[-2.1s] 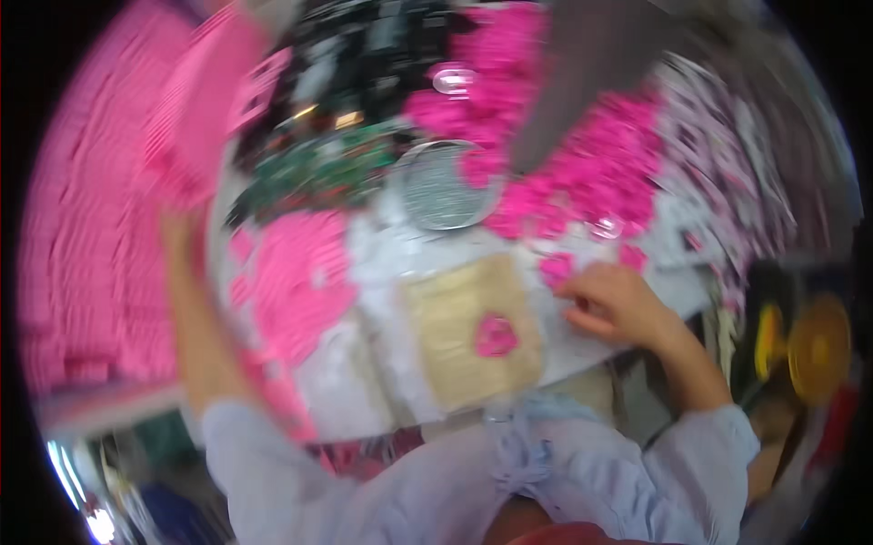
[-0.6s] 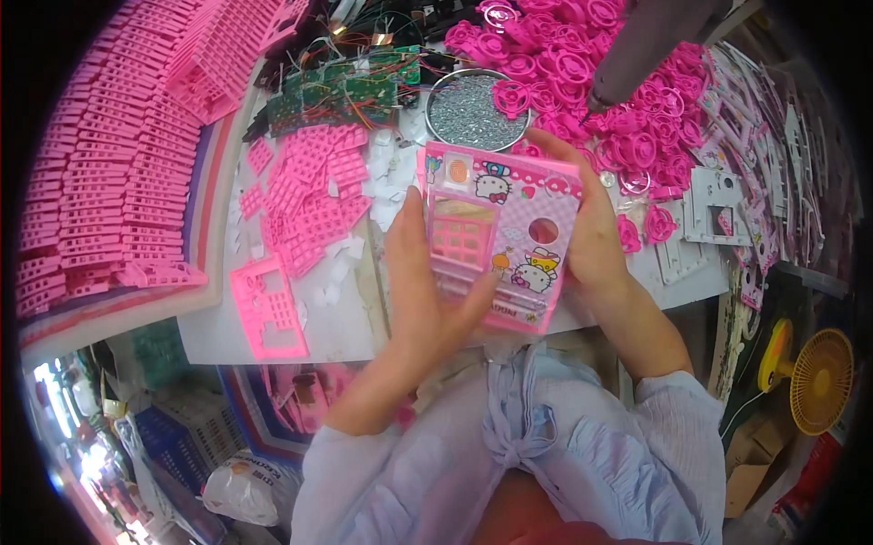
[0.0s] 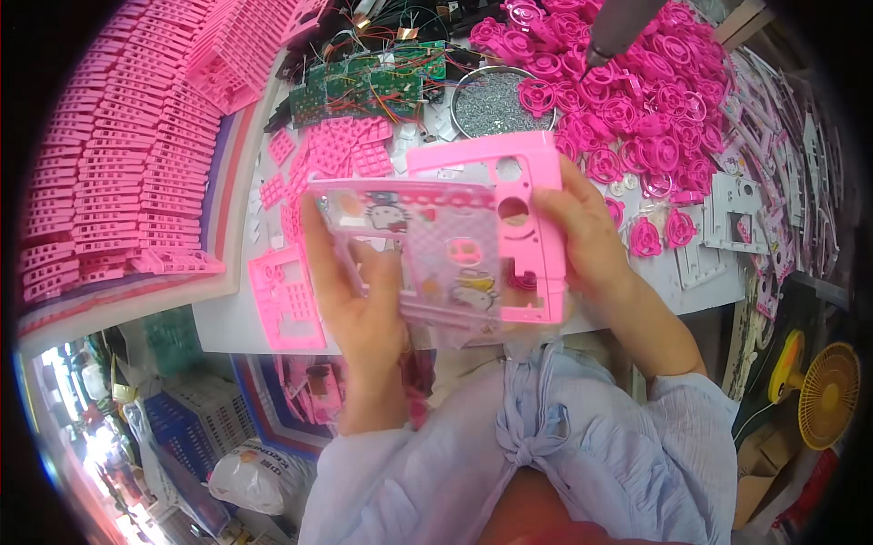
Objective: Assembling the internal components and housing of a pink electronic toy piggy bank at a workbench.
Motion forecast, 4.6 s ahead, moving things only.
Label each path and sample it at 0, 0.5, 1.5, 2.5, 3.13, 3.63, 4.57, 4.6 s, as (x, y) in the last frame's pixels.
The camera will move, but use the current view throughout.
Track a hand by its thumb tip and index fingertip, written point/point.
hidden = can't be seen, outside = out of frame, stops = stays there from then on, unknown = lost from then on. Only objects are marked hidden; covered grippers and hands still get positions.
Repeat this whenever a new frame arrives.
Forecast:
pink plastic housing panel: (507, 225) (484, 243) (481, 238) (424, 211) (425, 208) (425, 205) (514, 274) (512, 279)
Hello Kitty printed faceplate: (416, 252) (451, 260) (469, 259) (422, 227) (416, 230) (429, 221) hidden hidden
left hand: (405, 251)/(320, 200) (457, 275)/(388, 207) (469, 268)/(402, 205) (332, 221)/(355, 198) (335, 226)/(356, 200) (353, 219)/(364, 199) (445, 252)/(458, 226) (443, 262)/(465, 239)
right hand: (531, 194)/(505, 162) (526, 197)/(495, 163) (482, 247)/(469, 165) (517, 306)/(502, 232) (499, 303)/(488, 229) (511, 277)/(500, 238) (571, 236)/(555, 217) (575, 247)/(554, 228)

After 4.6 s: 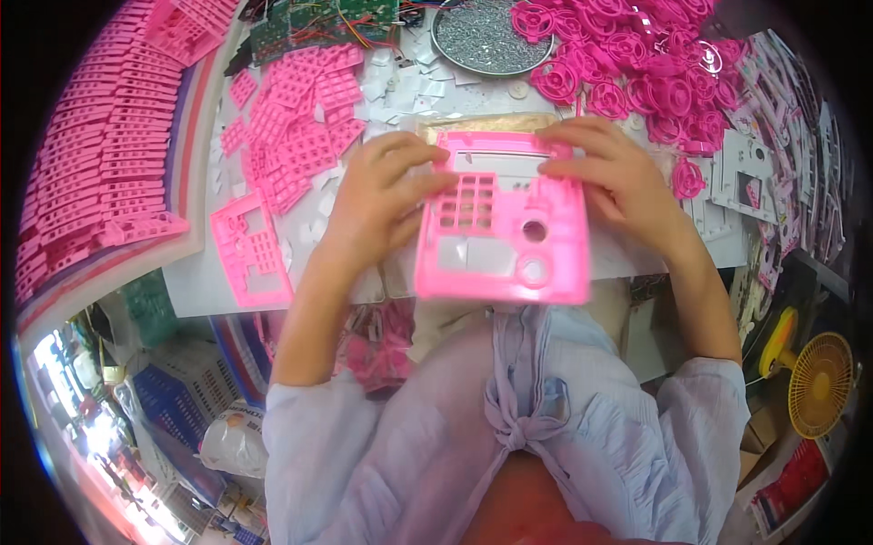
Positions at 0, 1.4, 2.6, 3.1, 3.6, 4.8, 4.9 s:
pink plastic housing panel: (502, 218) (494, 173) (496, 190) stops
small white round plastic piece: hidden (578, 200) hidden (520, 209) (520, 209) (528, 208) (530, 208)
left hand: (421, 197)/(448, 170) (540, 220)/(545, 195) (497, 229)/(503, 202) (490, 133)/(485, 116) (503, 27)/(492, 24) (516, 248)/(520, 213) (507, 244)/(519, 217)
right hand: (576, 185)/(554, 162) (584, 204)/(586, 191) (534, 200)/(544, 193) (579, 166)/(603, 134) unknown

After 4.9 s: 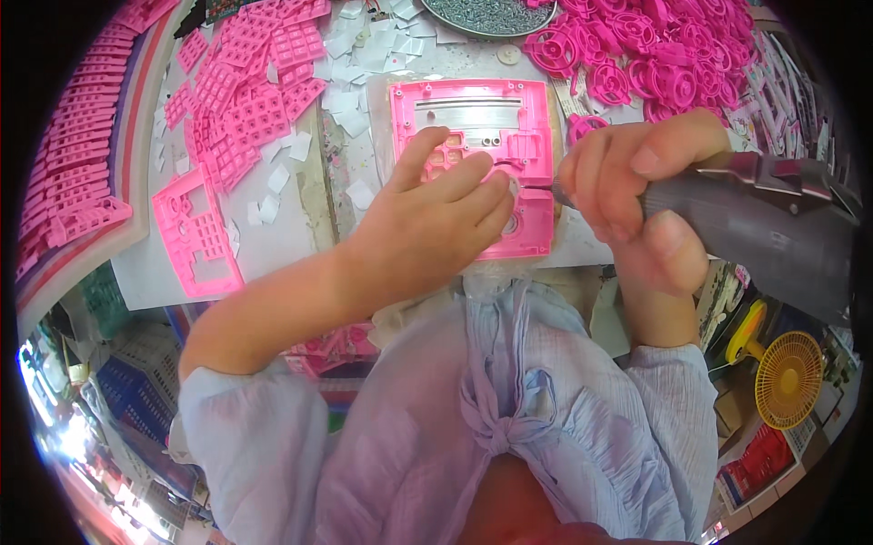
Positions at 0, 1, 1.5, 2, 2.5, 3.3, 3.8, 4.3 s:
grey electric screwdriver: (723, 218) (709, 212) (676, 242) (772, 73) hidden hidden hidden hidden
left hand: (483, 226)/(499, 197) (475, 221)/(500, 198) (471, 226)/(487, 207) (250, 129)/(243, 120) (284, 32)/(281, 17) (369, 189)/(367, 157) (278, 50)/(274, 35) outside
right hand: (662, 227)/(646, 140) (622, 214)/(611, 138) (531, 218)/(549, 191) unknown

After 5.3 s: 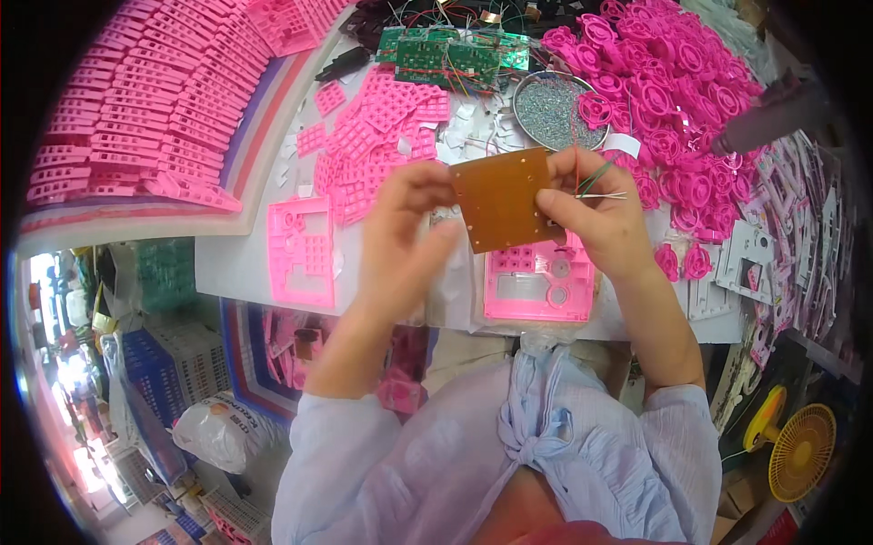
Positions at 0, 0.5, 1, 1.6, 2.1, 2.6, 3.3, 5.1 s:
grey electric screwdriver: (771, 120) (771, 120) (771, 120) (771, 120) (771, 120) (771, 120) hidden (686, 70)
brown-backed circuit board with wires: (507, 199) (477, 213) (473, 218) (457, 224) (486, 271) (535, 314) (539, 273) (519, 247)
small white paper slip: (621, 147) (620, 179) (570, 186) (512, 196) hidden hidden hidden hidden
left hand: (446, 224)/(452, 179) (478, 214)/(487, 196) (460, 215)/(478, 183) (441, 226)/(472, 194) (489, 284)/(504, 243) (518, 331)/(539, 229) (504, 345)/(516, 303) (550, 111)/(538, 107)
right hand: (541, 192)/(536, 177) (564, 174)/(540, 171) (578, 163)/(542, 156) (570, 163)/(538, 171) (692, 312)/(689, 298) (543, 345)/(526, 273) (549, 259)/(542, 241) (708, 40)/(702, 11)

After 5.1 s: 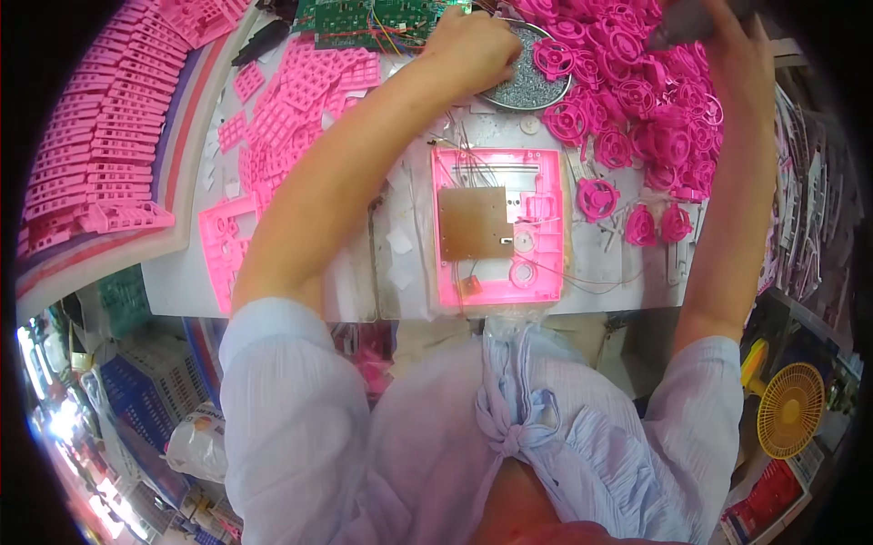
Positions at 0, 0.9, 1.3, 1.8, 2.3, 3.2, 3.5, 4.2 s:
grey electric screwdriver: (698, 19) (725, 207) (739, 154) (708, 151) (651, 159) (641, 211) (609, 148) (609, 163)
left hand: (508, 62)/(494, 58) (520, 215)/(520, 202) (505, 70)/(501, 59) (516, 43)/(504, 45) (487, 139)/(471, 134) (484, 237)/(487, 208) (424, 220)/(418, 211) (456, 245)/(445, 234)

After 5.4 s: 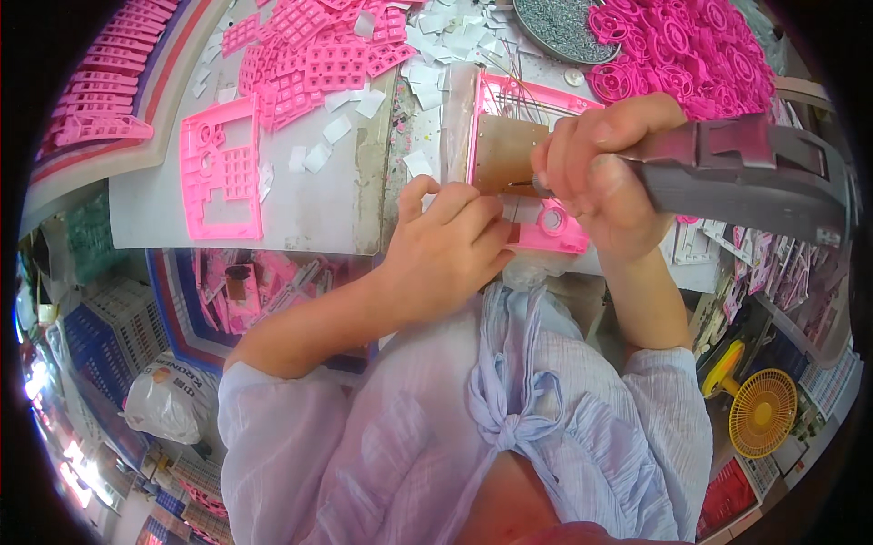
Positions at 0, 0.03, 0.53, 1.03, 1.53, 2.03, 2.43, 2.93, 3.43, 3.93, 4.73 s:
grey electric screwdriver: (709, 180) (705, 179) (686, 236) (730, 107) (743, 94) (756, 81) (765, 71) stops
left hand: (502, 257)/(507, 234) (502, 258)/(507, 232) (497, 253)/(502, 229) (484, 229)/(497, 216) (499, 227)/(510, 193) (459, 205)/(465, 189) (457, 223)/(464, 211) (487, 198)/(478, 195) (483, 201)/(484, 203) (479, 210)/(476, 200) (472, 210)/(470, 205)
right hand: (598, 160)/(603, 122) (590, 161)/(596, 126) (512, 207)/(540, 170) (606, 164)/(618, 109) (552, 213)/(541, 190) (534, 224)/(522, 208) (515, 227)/(504, 210) (527, 221)/(522, 195) (507, 201)/(507, 177) (502, 206)/(506, 182) (504, 206)/(514, 182)

